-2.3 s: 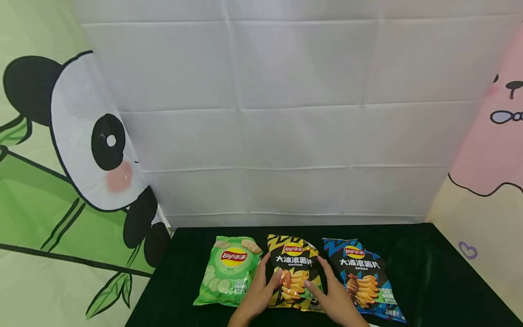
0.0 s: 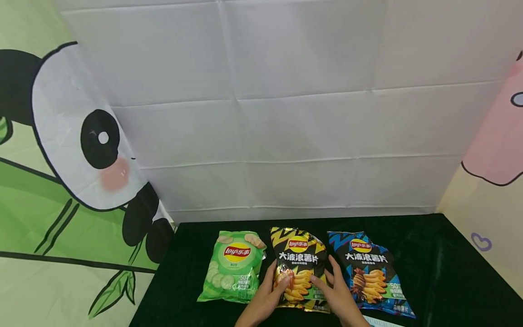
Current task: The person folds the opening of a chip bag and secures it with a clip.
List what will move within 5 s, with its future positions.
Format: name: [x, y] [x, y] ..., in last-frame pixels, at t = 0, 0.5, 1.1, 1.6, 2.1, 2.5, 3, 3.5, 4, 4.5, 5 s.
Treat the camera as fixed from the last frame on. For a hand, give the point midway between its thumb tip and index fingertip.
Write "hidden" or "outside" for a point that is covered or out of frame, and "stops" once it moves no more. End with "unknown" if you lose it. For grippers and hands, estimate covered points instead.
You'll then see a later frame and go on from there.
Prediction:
yellow and black chip bag: [299, 269] [298, 271] [296, 273] [297, 275] [297, 278] [296, 281] [296, 285] [299, 293] [298, 298] stops
left hand: [275, 264] [273, 266] [270, 267] [270, 268] [268, 272] [264, 270] [258, 243] [294, 256] [291, 260] [289, 261] [286, 262]
right hand: [312, 261] [310, 263] [312, 262] [314, 263] [317, 260] [317, 259] [316, 262] [316, 266] [315, 272] [320, 273] [320, 275]

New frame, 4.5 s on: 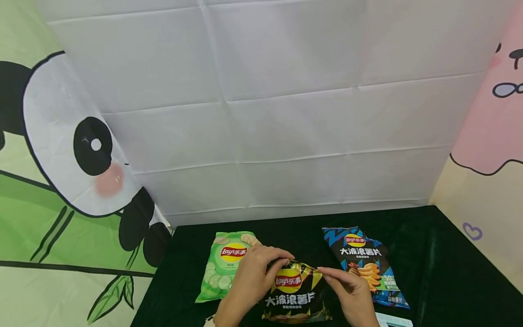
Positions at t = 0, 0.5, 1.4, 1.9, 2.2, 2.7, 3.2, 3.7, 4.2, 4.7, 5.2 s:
light teal bag clip: [387, 321] [387, 321] [387, 321] [387, 321] [387, 321] [387, 321] [387, 321] [387, 321] [374, 314] [372, 310] [371, 307]
right hand: [315, 269] [315, 270] [311, 273] [311, 271] [309, 269] [313, 271] [334, 282] [357, 310] [362, 315] [367, 310] [365, 310]

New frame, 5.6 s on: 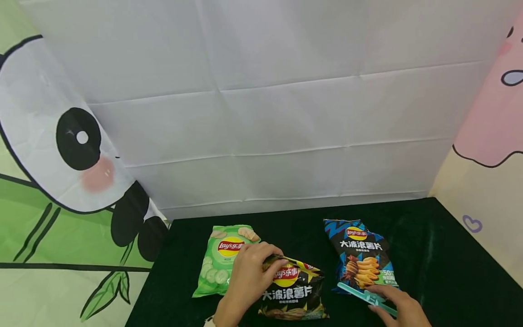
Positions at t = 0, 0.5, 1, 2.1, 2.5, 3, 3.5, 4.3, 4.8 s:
light teal bag clip: [369, 298] [354, 272] [317, 268] [300, 270] [301, 270] [304, 267] [303, 263] [303, 257] hidden
left hand: [278, 259] [278, 258] [279, 255] [280, 259] [280, 259] [280, 260] [278, 254] [251, 269] unknown
right hand: [359, 297] [352, 275] [318, 269] [299, 269] [298, 270] [302, 264] [300, 288] [295, 292] unknown

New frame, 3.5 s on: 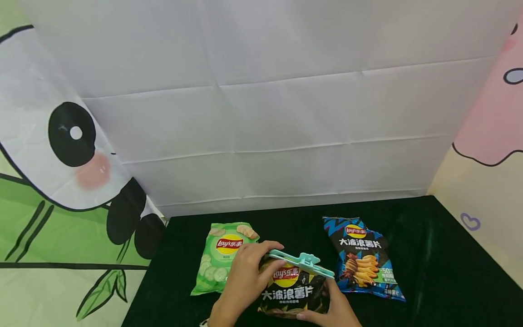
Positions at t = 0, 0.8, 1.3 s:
left hand: [278, 253] [251, 267] unknown

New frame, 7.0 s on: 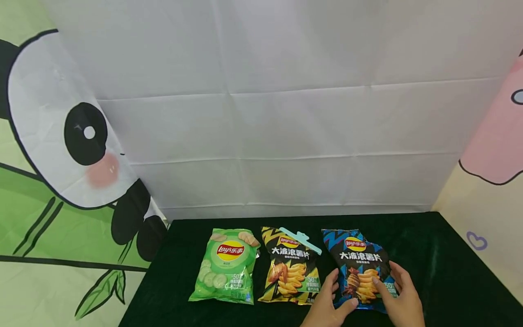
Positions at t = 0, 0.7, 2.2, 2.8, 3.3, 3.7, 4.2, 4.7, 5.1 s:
blue and black chip bag: [360, 269] [361, 269] [361, 263] [358, 265] [347, 266] [336, 268] [325, 272] [312, 278] [304, 284]
left hand: [339, 280] [341, 286] [339, 279] [332, 281] [320, 283] [308, 287] [295, 290] [284, 288] [275, 290]
right hand: [375, 267] [376, 276] [382, 271] [373, 275] [362, 279] [350, 283] [339, 286] [331, 291] [323, 296]

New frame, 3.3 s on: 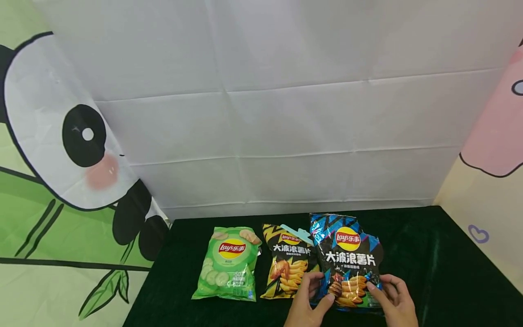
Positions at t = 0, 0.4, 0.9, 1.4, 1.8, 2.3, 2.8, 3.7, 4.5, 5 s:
blue and black chip bag: [349, 263] [337, 264] [327, 269] [314, 275] [306, 281] [297, 290] [298, 292] [301, 291] stops
left hand: [321, 280] [309, 283] [297, 287] [286, 285] [278, 287] [270, 293] [257, 262] [288, 241] [292, 244] [290, 248]
right hand: [364, 274] [352, 278] [341, 282] [333, 287] [325, 292] [319, 282] [317, 270] [320, 270] [321, 267] [323, 274]

